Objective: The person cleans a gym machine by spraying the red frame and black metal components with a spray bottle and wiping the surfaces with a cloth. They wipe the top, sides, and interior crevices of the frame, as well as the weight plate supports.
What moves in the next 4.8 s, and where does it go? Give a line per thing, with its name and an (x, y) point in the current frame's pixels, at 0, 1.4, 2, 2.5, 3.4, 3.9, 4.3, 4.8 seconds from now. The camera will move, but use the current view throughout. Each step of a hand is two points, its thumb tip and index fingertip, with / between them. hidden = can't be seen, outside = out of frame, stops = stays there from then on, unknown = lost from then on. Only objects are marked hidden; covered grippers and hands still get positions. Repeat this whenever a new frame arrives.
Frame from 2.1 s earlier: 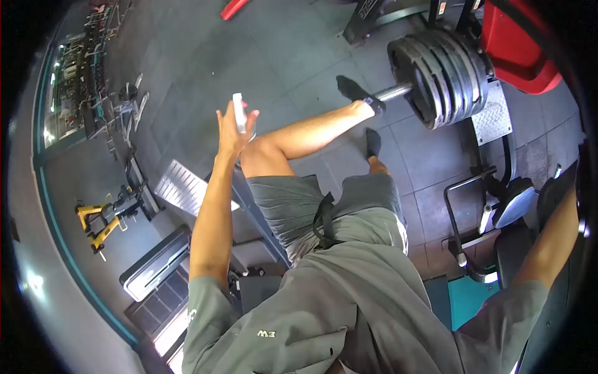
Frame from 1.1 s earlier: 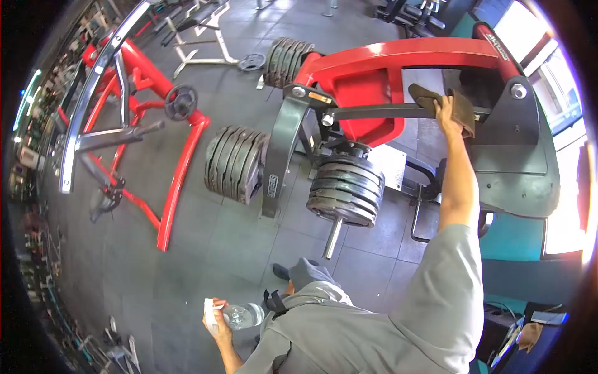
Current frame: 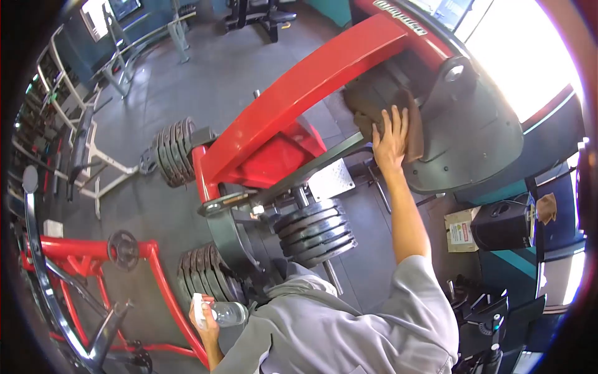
clear spray bottle with white nozzle: (222, 313) (219, 297) (214, 291) (239, 180) (187, 204) (213, 310) (207, 306) (212, 313)
brown cleaning cloth: (388, 117) (387, 8) (420, 46) (320, 55) (335, 49) (209, 164) (310, 61) (214, 153)
left hand: (204, 303)/(210, 301) (200, 287)/(204, 278) (198, 277)/(204, 278) (246, 141)/(249, 143) (197, 170)/(196, 175) (199, 293)/(208, 297) (197, 291)/(205, 297) (202, 299)/(212, 305)
right hand: (376, 125)/(384, 112) (380, 23)/(381, 24) (387, 33)/(405, 21) (310, 53)/(327, 51) (322, 44)/(339, 23) (204, 185)/(201, 169) (298, 69)/(311, 42) (196, 171)/(200, 145)

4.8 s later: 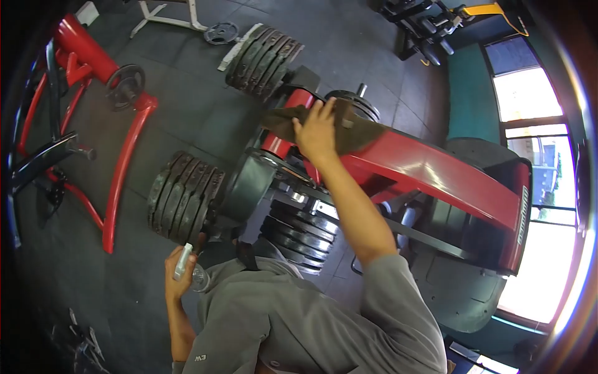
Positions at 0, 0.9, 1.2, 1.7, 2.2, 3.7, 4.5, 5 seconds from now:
clear spray bottle with white nozzle: (193, 273) (218, 276) (221, 274) (207, 267) (217, 258) (190, 279) (221, 248) (234, 223)
brown cleaning cloth: (327, 125) (296, 167) (297, 172) (452, 224) (492, 198) (308, 88) (242, 176) (235, 148)
left hand: (195, 255)/(194, 260) (223, 259)/(216, 258) (230, 260)/(221, 258) (213, 247)/(208, 248) (225, 237)/(218, 237) (178, 261)/(181, 262) (234, 228)/(229, 229) (253, 199)/(244, 201)
right hand: (294, 119)/(321, 101) (281, 167)/(299, 152) (296, 174)/(306, 169) (465, 248)/(461, 236) (487, 184)/(499, 187) (279, 83)/(293, 77) (242, 171)/(247, 173) (247, 134)/(245, 145)

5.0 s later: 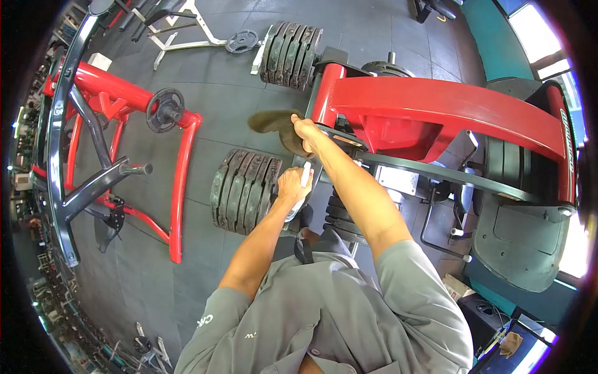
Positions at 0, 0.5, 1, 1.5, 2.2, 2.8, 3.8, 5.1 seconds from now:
clear spray bottle with white nozzle: (297, 199) (275, 230) (206, 264) (207, 266) (204, 264) (196, 273) (203, 270) (199, 276)
brown cleaning cloth: (285, 129) (292, 136) (295, 189) (310, 160) (309, 212) (299, 177) (314, 167) (297, 158)
left hand: (312, 172)/(303, 176) (288, 218)/(285, 213) (211, 255)/(208, 256) (208, 250)/(207, 253) (201, 249)/(201, 248) (188, 257)/(190, 259) (204, 257)/(201, 257) (196, 261)/(196, 263)
right hand: (293, 113)/(294, 125) (280, 138)/(290, 135) (280, 209)/(291, 191) (290, 151)/(304, 142) (334, 218)/(330, 213) (304, 185)/(321, 177) (320, 159)/(325, 158) (283, 170)/(282, 153)

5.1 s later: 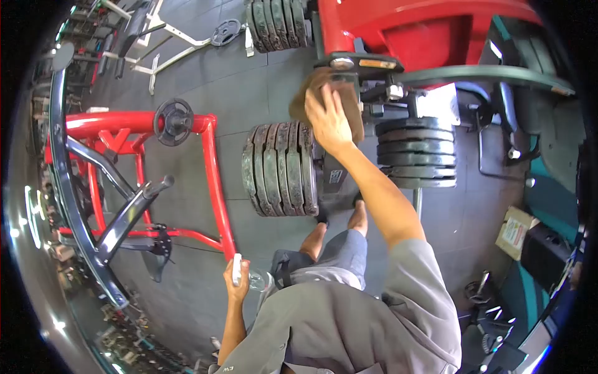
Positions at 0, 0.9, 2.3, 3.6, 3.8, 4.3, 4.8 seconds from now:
clear spray bottle with white nozzle: (252, 279) (258, 283) (299, 262) (471, 210) (486, 172) (502, 165) (494, 124)
brown cleaning cloth: (327, 103) (377, 74) (439, 30) (507, 163) (503, 152) (500, 159) (528, 181)
left hand: (244, 262)/(246, 264) (248, 265)/(249, 269) (284, 239)/(288, 237) (484, 199)/(474, 192) (494, 144)/(479, 136) (513, 189)/(512, 170) (493, 98)/(488, 102)
right hand: (316, 121)/(307, 102) (379, 56)/(375, 58) (420, 41)/(420, 38) (516, 167)/(507, 149) (510, 150)/(500, 132) (498, 160)/(491, 140) (530, 173)/(524, 161)

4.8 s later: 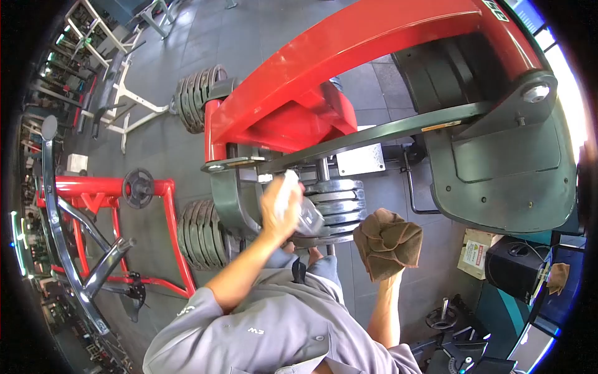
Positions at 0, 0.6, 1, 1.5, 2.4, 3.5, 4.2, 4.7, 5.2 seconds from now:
clear spray bottle with white nozzle: (301, 210) (279, 188) (327, 176) (292, 217) (258, 262) (265, 259) (270, 259) stops
brown cleaning cloth: (387, 243) (381, 250) (374, 248) (340, 179) (296, 121) (267, 146) (248, 148) (312, 155) (311, 148)
left hand: (297, 188)/(298, 190) (287, 163)/(280, 169) (318, 159)/(314, 153) (301, 212)/(300, 209) (257, 262)/(259, 260) (268, 256)/(268, 252) stops
right hand: (390, 235)/(382, 223) (389, 234)/(385, 243) (383, 233)/(382, 241) (345, 160)/(343, 160) (276, 113)/(284, 104) (266, 150)/(264, 139) (256, 143)/(251, 133) (311, 151)/(314, 148) (320, 144)/(319, 141)

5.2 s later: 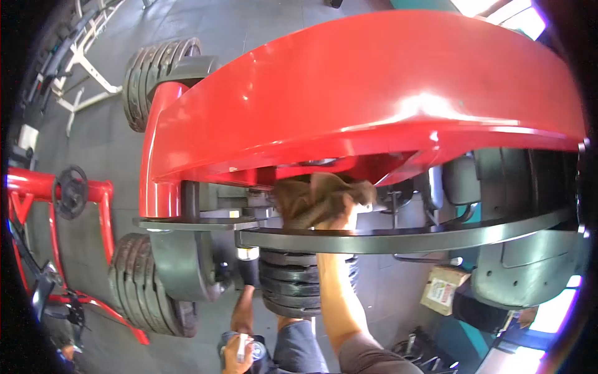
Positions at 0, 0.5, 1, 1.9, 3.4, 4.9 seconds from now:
clear spray bottle with white nozzle: (249, 351) (244, 346) (245, 345) (220, 356) outside outside
brown cleaning cloth: (320, 197) (310, 189) (346, 178) (416, 288) (160, 162) outside
left hand: (250, 344)/(250, 341) (248, 340)/(246, 337) (248, 339)/(247, 336) (230, 352)/(226, 348) outside outside
right hand: (336, 195)/(332, 188) (317, 183)/(322, 178) (350, 169)/(371, 164) (441, 304)/(443, 279) (151, 193)/(157, 173) unknown

